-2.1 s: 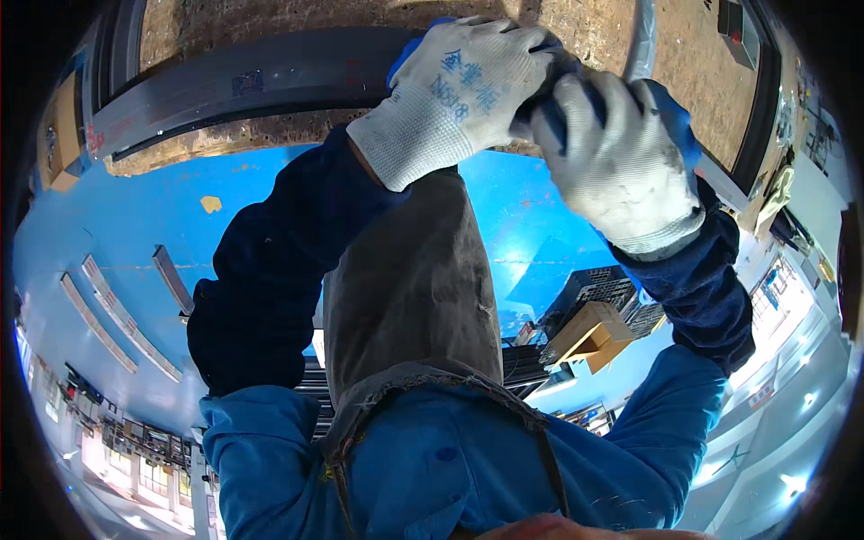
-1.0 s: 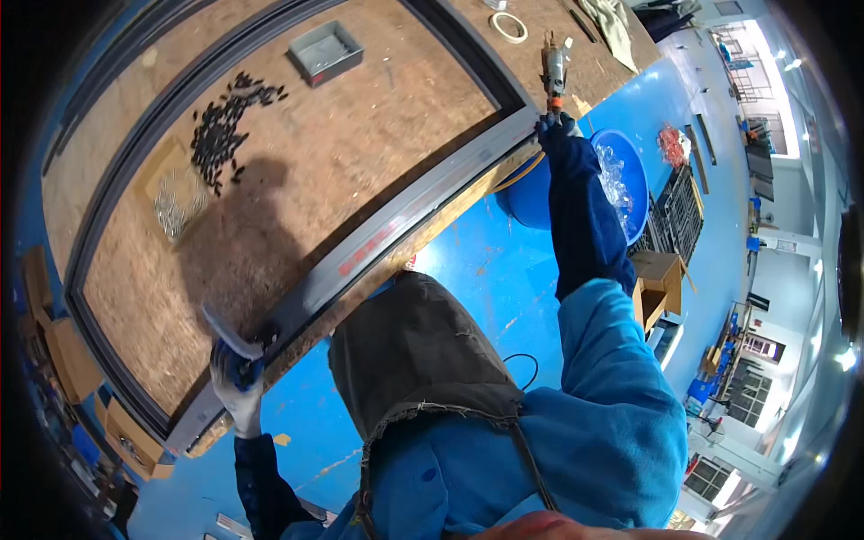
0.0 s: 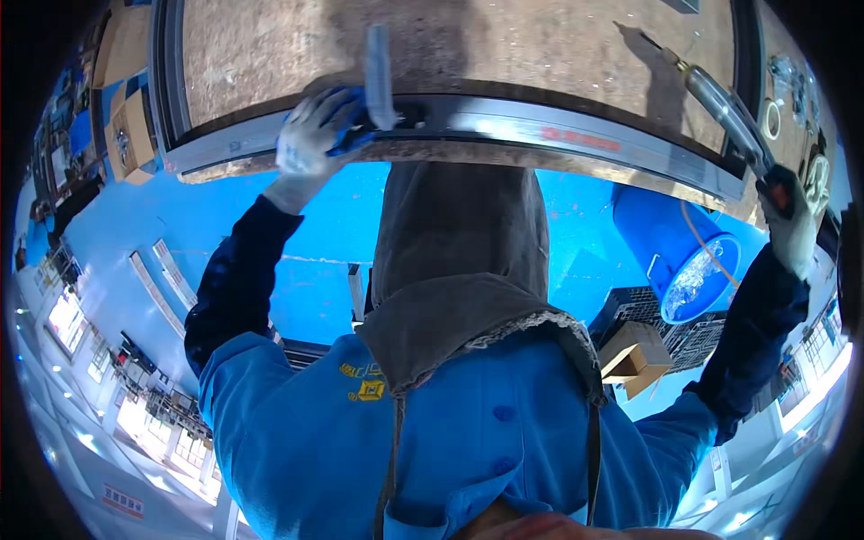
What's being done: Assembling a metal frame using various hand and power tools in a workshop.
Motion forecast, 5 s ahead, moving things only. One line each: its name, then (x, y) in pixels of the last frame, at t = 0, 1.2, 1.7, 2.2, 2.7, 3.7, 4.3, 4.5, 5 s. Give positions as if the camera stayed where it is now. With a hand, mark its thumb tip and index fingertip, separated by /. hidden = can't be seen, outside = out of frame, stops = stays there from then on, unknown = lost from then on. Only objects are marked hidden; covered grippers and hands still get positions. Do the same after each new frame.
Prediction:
silver pneumatic screwdriver with yellow hose: (729, 119) (659, 50) (597, 14) (661, 41) (545, 187) (524, 196) (402, 175) (433, 173) (380, 179)
gray window handle with black base: (383, 108) (410, 103) (398, 113) (399, 112) (408, 108) (393, 115) (407, 110) stops
left hand: (363, 133)/(358, 101) (379, 127)/(375, 92) (378, 137)/(376, 99) stops
right hand: (772, 185)/(783, 164) (738, 82)/(786, 110) outside (672, 20)/(683, 5) (584, 257)/(596, 203) (592, 313)/(554, 218) (404, 203)/(402, 119) (432, 191)/(449, 106) (383, 208)/(376, 128)

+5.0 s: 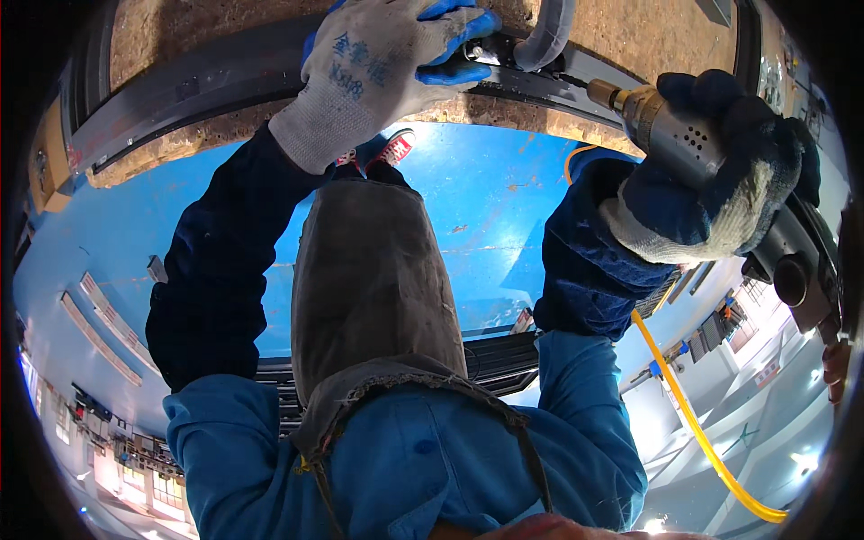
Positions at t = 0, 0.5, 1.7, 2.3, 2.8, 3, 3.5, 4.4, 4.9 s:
silver pneumatic screwdriver with yellow hose: (705, 159) (704, 154) (672, 153) (622, 138) (614, 133) (615, 129) (604, 128) (713, 218) (695, 202)
gray window handle with black base: (537, 46) (539, 48) (553, 39) (553, 38) (546, 35) (548, 34) (547, 36) (540, 50) (488, 55)
left hand: (471, 74)/(477, 14) (475, 73)/(488, 23) (456, 89)/(463, 30) (492, 80)/(468, 40) (494, 83)/(486, 26) (494, 89)/(484, 29) (504, 87)/(482, 35) (471, 77)/(500, 2) (427, 84)/(441, 15)
right hand: (684, 201)/(751, 105) (686, 188)/(746, 110) (707, 287)/(820, 153) (740, 164)/(636, 33) (685, 141)/(636, 46) (685, 158)/(650, 59) (657, 115)/(620, 36) (731, 165)/(787, 233) (692, 189)/(760, 202)

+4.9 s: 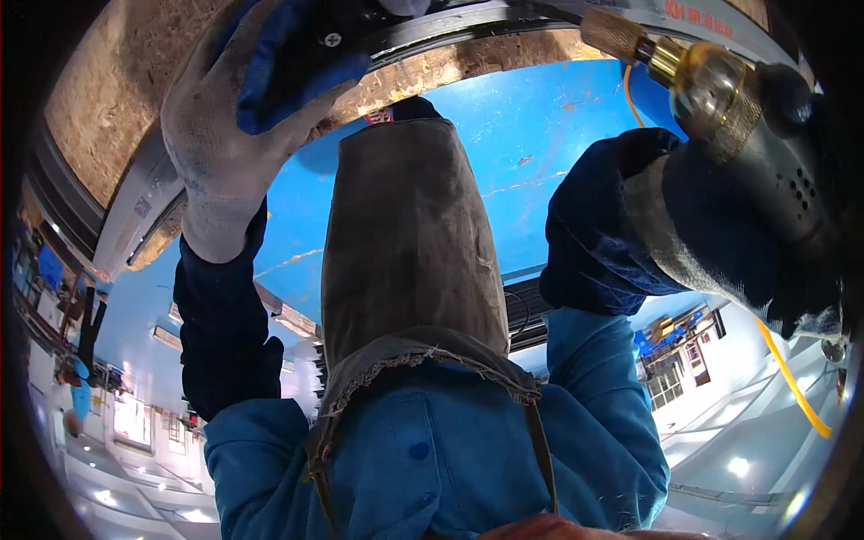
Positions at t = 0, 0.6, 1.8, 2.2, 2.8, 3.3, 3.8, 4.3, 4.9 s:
silver pneumatic screwdriver with yellow hose: (776, 175) (786, 181) (777, 110) (790, 106) (807, 212) (802, 156) (810, 141) (808, 130) (835, 275)
gray window handle with black base: (398, 7) (414, 6) (382, 6) outside outside outside outside outside outside
left hand: (340, 81)/(304, 1) (352, 86)/outside (383, 87)/outside (387, 58)/outside (362, 55)/outside (382, 58)/outside (380, 55)/outside (366, 47)/outside (369, 68)/outside

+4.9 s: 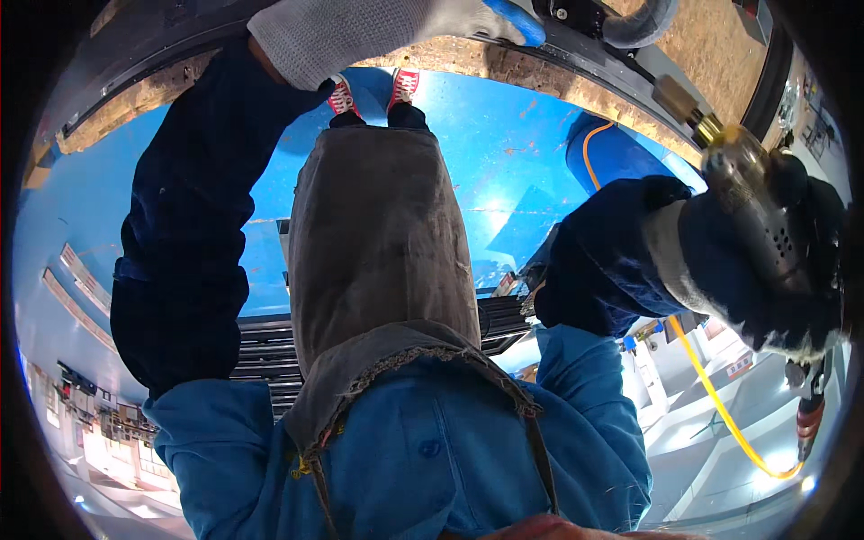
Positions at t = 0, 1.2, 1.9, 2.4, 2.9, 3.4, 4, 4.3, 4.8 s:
silver pneumatic screwdriver with yellow hose: (776, 236) (747, 190) (767, 174) (723, 210) (737, 188) (725, 176) (762, 217) (762, 206) (768, 184)
gray window handle with black base: (629, 27) (642, 26) (646, 32) (641, 31) (641, 28) (643, 29) (611, 34) (605, 32) (601, 31)
left hand: (527, 42)/outside (506, 10)/outside (511, 5)/outside (519, 4)/outside (511, 6)/outside (513, 9)/outside (556, 55)/outside (552, 45)/outside (533, 55)/(555, 0)

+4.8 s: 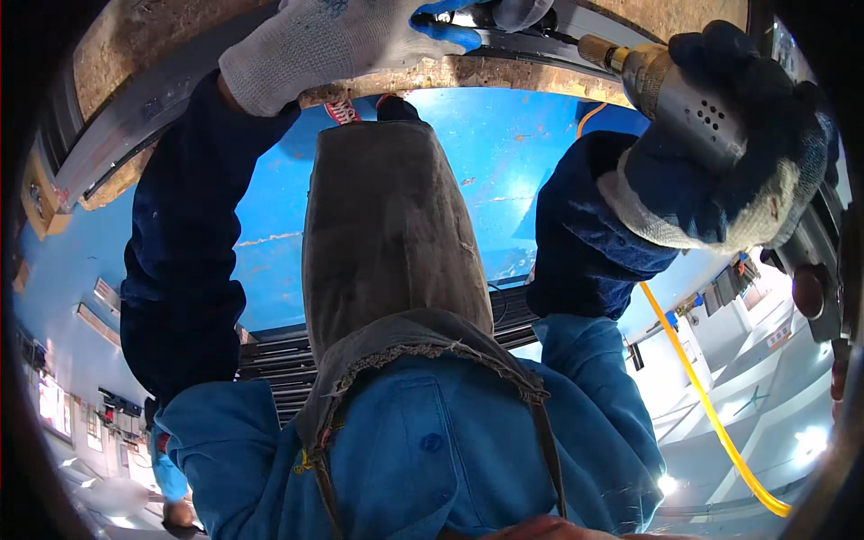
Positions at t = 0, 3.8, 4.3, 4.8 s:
silver pneumatic screwdriver with yellow hose: (722, 138) hidden hidden (703, 48)
gray window handle with black base: (517, 12) (424, 5) (489, 3) (520, 5)
left hand: (452, 59)/outside (380, 73)/outside (323, 27)/outside outside

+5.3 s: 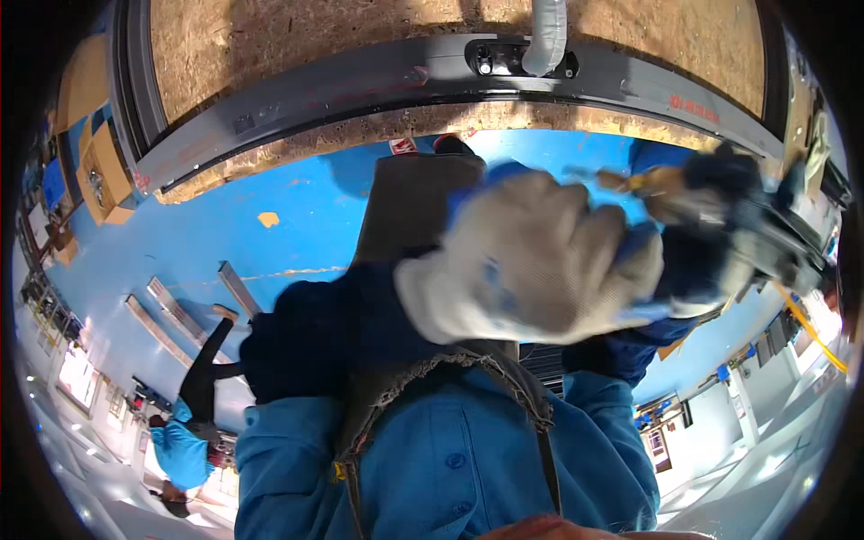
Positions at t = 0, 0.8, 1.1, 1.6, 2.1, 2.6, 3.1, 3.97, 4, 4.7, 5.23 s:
silver pneumatic screwdriver with yellow hose: (729, 216) (601, 224) (670, 222) (635, 160) (594, 117) (568, 115) (581, 112) (722, 161) (720, 161) (711, 133) (717, 135)
gray window handle with black base: (541, 53) (541, 53) (541, 53) (563, 46) (566, 43) (552, 40) (559, 37) (549, 52) (549, 54) stops
left hand: (635, 280)/(635, 239) (588, 269)/(576, 288) (476, 91)/(468, 17) (475, 92)/(474, 32) (470, 95)/(468, 48) (481, 74)/(488, 44) (474, 79)/(486, 36) (505, 88)/(511, 23) (506, 89)/(512, 23) (484, 90)/(504, 34) (470, 85)/(506, 33)
right hand: (745, 213)/(737, 147) (582, 211)/(603, 195) (738, 296)/(788, 243) (646, 123)/(774, 178) (605, 208)/(694, 47) (494, 45)/(560, 14) (605, 106)/(593, 4) (752, 198)/(759, 109) (749, 191)/(757, 107) (718, 100)/(730, 55) (762, 125)/(743, 67)

